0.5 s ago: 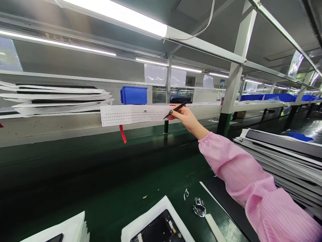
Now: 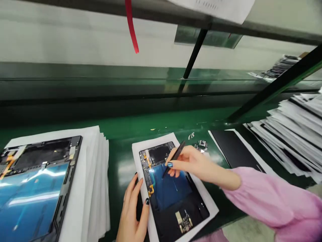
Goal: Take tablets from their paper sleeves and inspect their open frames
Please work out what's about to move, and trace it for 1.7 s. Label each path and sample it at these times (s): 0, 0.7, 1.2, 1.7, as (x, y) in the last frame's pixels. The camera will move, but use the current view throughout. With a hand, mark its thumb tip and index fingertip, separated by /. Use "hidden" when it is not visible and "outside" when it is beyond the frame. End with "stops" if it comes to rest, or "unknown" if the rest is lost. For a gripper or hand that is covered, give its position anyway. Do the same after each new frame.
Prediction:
black tweezers: (174, 159) (157, 166) (157, 167) (201, 148)
left hand: (142, 199)/(141, 179) (142, 199)/(144, 181) (142, 199)/(143, 180) (142, 202)/(149, 184)
right hand: (166, 163)/(169, 164) (148, 175)/(153, 177) (149, 175)/(152, 178) (190, 149)/(184, 145)

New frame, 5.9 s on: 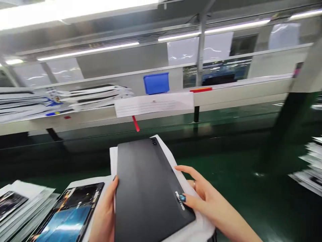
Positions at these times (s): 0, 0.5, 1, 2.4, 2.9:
black tablet frame with blue inner panel: (149, 188) (145, 193) (147, 189) (146, 193) (147, 193)
white paper sleeve: (179, 182) outside outside (131, 199) (136, 192)
left hand: (116, 184)/(117, 179) (117, 176)/(131, 175) (123, 176)/(134, 170) (133, 181)/(136, 172) (138, 186)/(140, 174)
right hand: (181, 194)/(175, 169) (165, 192)/(165, 200) (162, 191)/(158, 194) (158, 193)/(154, 188) (154, 197)/(148, 193)

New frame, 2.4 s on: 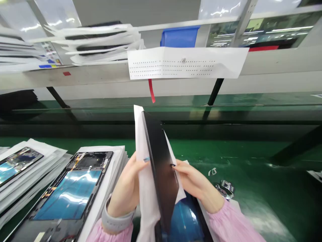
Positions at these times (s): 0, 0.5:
white paper sleeve: (145, 171) (150, 167)
left hand: (149, 156)/(151, 147) (158, 163)/(156, 149)
right hand: (172, 169)/(167, 163) (168, 173)/(161, 167)

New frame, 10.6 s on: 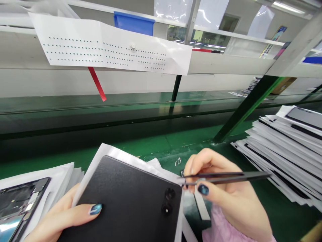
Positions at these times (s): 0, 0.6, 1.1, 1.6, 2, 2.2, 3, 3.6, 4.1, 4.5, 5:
black tablet frame with blue inner panel: hidden (121, 198) (105, 171) (117, 166) (119, 164) (145, 140) (107, 184) (102, 183) (106, 189) (106, 188) (142, 200)
white paper sleeve: hidden (74, 158) (69, 214) (87, 221) (101, 211) (113, 184) (62, 240) (59, 241) outside (41, 231) (176, 188)

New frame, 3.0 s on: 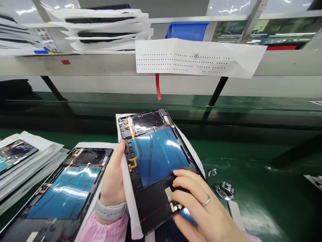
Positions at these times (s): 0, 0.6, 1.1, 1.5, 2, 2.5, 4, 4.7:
black tablet frame with blue inner panel: (158, 165) (155, 163) (160, 168) (159, 168) (182, 191) (183, 220) (178, 217) (177, 217)
white paper sleeve: (129, 192) (128, 191) (126, 184) (125, 178) (221, 194) (208, 207) (202, 203) (202, 201)
left hand: (127, 143)/(146, 135) (128, 142)/(150, 136) (128, 142)/(151, 130) (128, 144)/(148, 133) (155, 180)/(164, 174) (152, 218)/(146, 202) (149, 208)/(145, 217) (149, 211)/(148, 193)
right hand: (183, 201)/(172, 204) (180, 203)/(168, 204) (194, 174)/(202, 185) (196, 174)/(193, 143) (210, 195)/(194, 179) (211, 230)/(200, 212) (213, 231)/(204, 216) (212, 232)/(202, 212)

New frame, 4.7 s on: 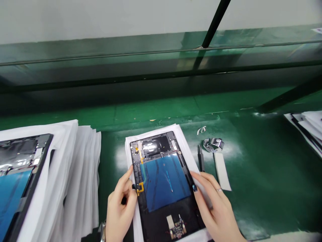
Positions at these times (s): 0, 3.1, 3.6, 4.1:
black tablet frame with blue inner panel: (164, 185) (162, 174) (150, 184) outside
white paper sleeve: (190, 165) (186, 156) (202, 142) outside
left hand: (133, 187)/(131, 168) (132, 188)/(136, 193) outside/(111, 193) unknown

